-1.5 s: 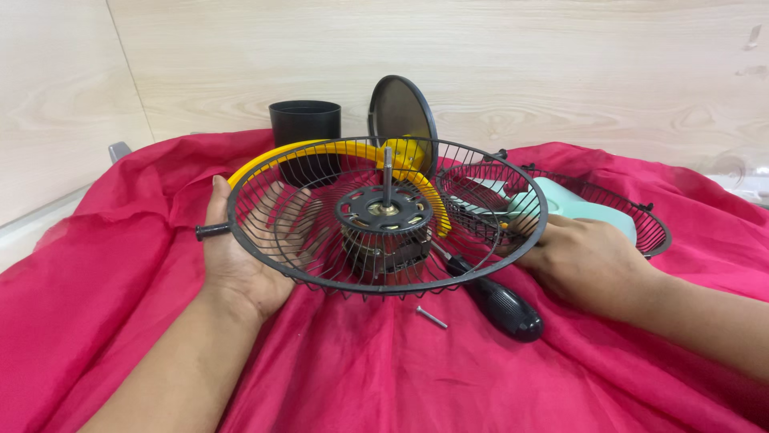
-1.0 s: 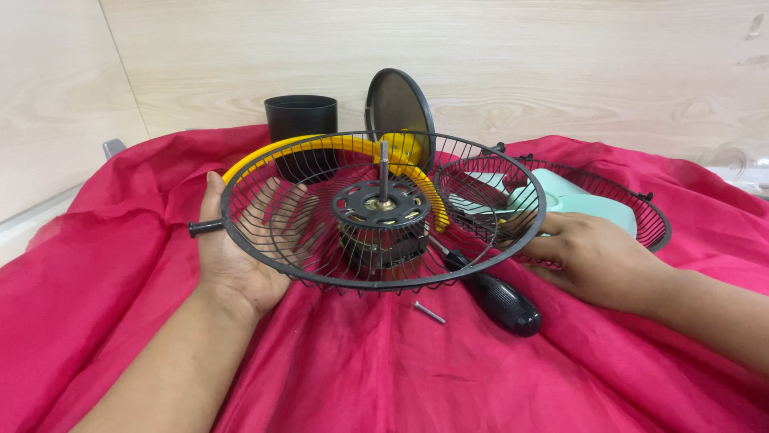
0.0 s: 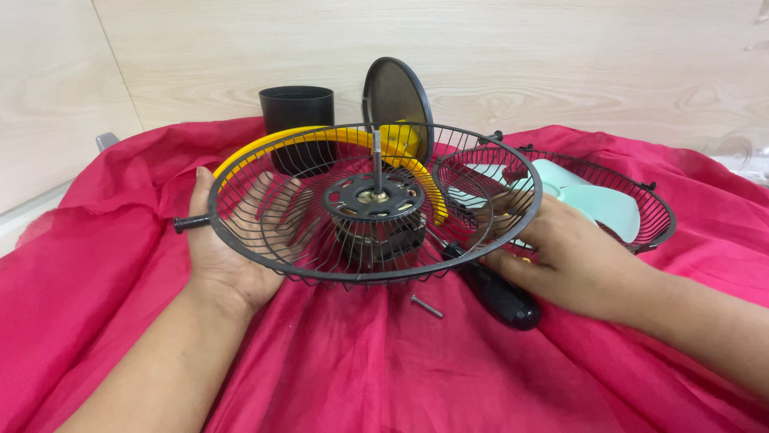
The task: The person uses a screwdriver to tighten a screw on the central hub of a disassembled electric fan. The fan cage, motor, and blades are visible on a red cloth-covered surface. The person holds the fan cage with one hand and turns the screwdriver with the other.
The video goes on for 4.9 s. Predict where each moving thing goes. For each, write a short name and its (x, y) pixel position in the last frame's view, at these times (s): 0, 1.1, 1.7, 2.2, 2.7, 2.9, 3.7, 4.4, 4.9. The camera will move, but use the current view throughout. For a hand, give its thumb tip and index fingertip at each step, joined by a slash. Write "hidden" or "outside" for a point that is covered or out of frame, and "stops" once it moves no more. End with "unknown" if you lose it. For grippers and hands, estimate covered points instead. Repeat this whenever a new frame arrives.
long silver screw: (427, 306) (441, 308) hidden hidden hidden hidden hidden hidden (539, 158)
left hand: (193, 168)/(269, 171) (190, 169)/(268, 175) (197, 162)/(267, 171) (201, 160)/(269, 167) (199, 161)/(264, 167) (202, 164)/(265, 167) (215, 163)/(270, 162) (211, 165)/(271, 167) (213, 160)/(288, 163)
right hand: (493, 261)/(475, 243) (457, 316)/(444, 305) (525, 249)/(521, 241) (542, 245)/(559, 222) (595, 257)/(599, 241) (597, 220)/(598, 203) (609, 252)/(621, 241) (538, 238)/(533, 228) (550, 150)/(550, 153)

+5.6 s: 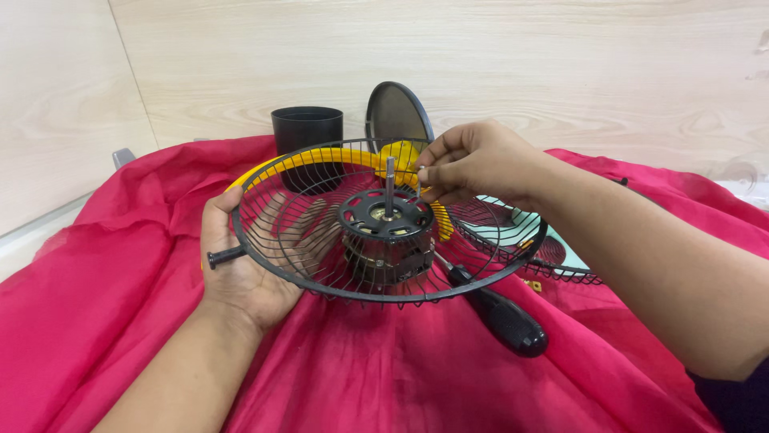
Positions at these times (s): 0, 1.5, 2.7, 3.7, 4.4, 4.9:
left hand: (232, 183)/(303, 176) (237, 185)/(295, 189) (235, 185)/(295, 189) (233, 182)/(302, 181) (226, 187)/(289, 190) (229, 192)/(280, 192)
right hand: (429, 175)/(426, 170) (427, 190)/(423, 182) (417, 190)/(417, 189) (524, 152)/(530, 163) (532, 247)/(511, 247) (491, 311)/(488, 288)

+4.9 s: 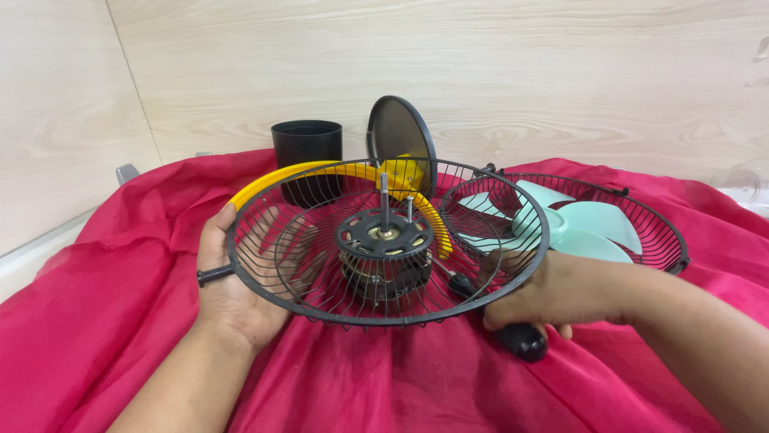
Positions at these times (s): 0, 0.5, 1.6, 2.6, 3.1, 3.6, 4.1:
black-handled screwdriver: (490, 315) (550, 179) (486, 62) (449, 67) (430, 78) (456, 75) (451, 60)
left hand: (226, 207)/(277, 206) (222, 190)/(269, 193) (390, 217)/(386, 204) (411, 217)/(393, 213) (409, 220)/(397, 209) (415, 210)/(408, 201) (409, 220)/(395, 209)
right hand: (488, 320)/(486, 297) (581, 165)/(569, 153) (518, 23)/outside (464, 28)/outside (421, 92)/(429, 63) (444, 88)/(457, 60) (442, 73)/(450, 43)

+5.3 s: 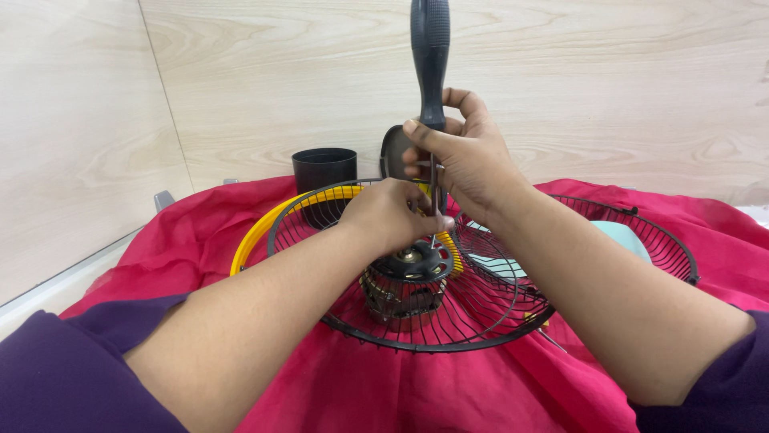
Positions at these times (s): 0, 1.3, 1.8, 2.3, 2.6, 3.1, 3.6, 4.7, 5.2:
black-handled screwdriver: (431, 102) (449, 104) (471, 103) (444, 98) (440, 102) (446, 103) (436, 104) (430, 107) (425, 108)
left hand: (451, 230)/(422, 218) (434, 238)/(420, 224) (429, 243)/(416, 224) (433, 241)/(419, 223) (431, 244)/(418, 227) (432, 245)/(418, 229) (432, 248)/(418, 234) (438, 240)/(418, 228) (435, 239)/(415, 229)
right hand: (413, 127)/(435, 102) (452, 105)/(439, 92) (473, 94)/(451, 84) (427, 108)/(439, 94) (438, 101)/(422, 92) (458, 91)/(430, 90) (428, 106)/(435, 86) (426, 110)/(421, 98) (419, 120)/(423, 104)

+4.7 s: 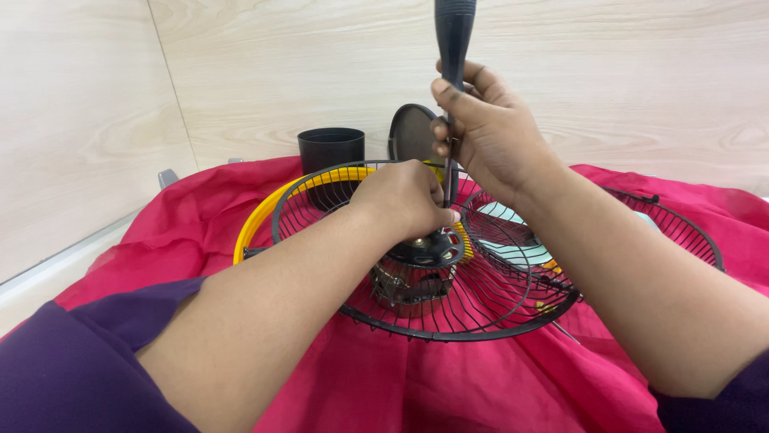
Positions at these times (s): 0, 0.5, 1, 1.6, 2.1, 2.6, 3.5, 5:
right hand: (448, 82)/(442, 71) (440, 93)/(443, 77) (437, 92)/(441, 76) (436, 95)/(444, 73) (443, 94)/(440, 75) (459, 84)/(436, 79) (430, 90)/(433, 82) (441, 102)/(459, 91)

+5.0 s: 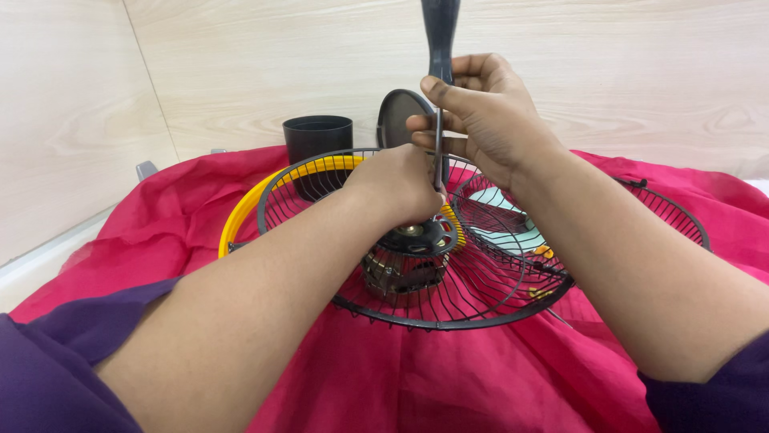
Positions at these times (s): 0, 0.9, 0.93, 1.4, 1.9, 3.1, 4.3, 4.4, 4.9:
black-handled screwdriver: (440, 69) (449, 73) (452, 74) (448, 76) (448, 77) (459, 83) (455, 88) stops
left hand: (438, 197)/(423, 190) (444, 183)/(431, 179) (447, 183)/(435, 183) (456, 186)/(421, 185) (449, 185)/(434, 183) (451, 210)/(437, 195) (452, 209)/(435, 201) (450, 213)/(438, 200) (451, 213)/(430, 202)
right hand: (428, 82)/(446, 71) (446, 127)/(432, 124) (447, 127)/(434, 124) (441, 134)/(435, 126) (439, 144)/(437, 124) (441, 149)/(443, 139) (443, 150)/(429, 140) stops

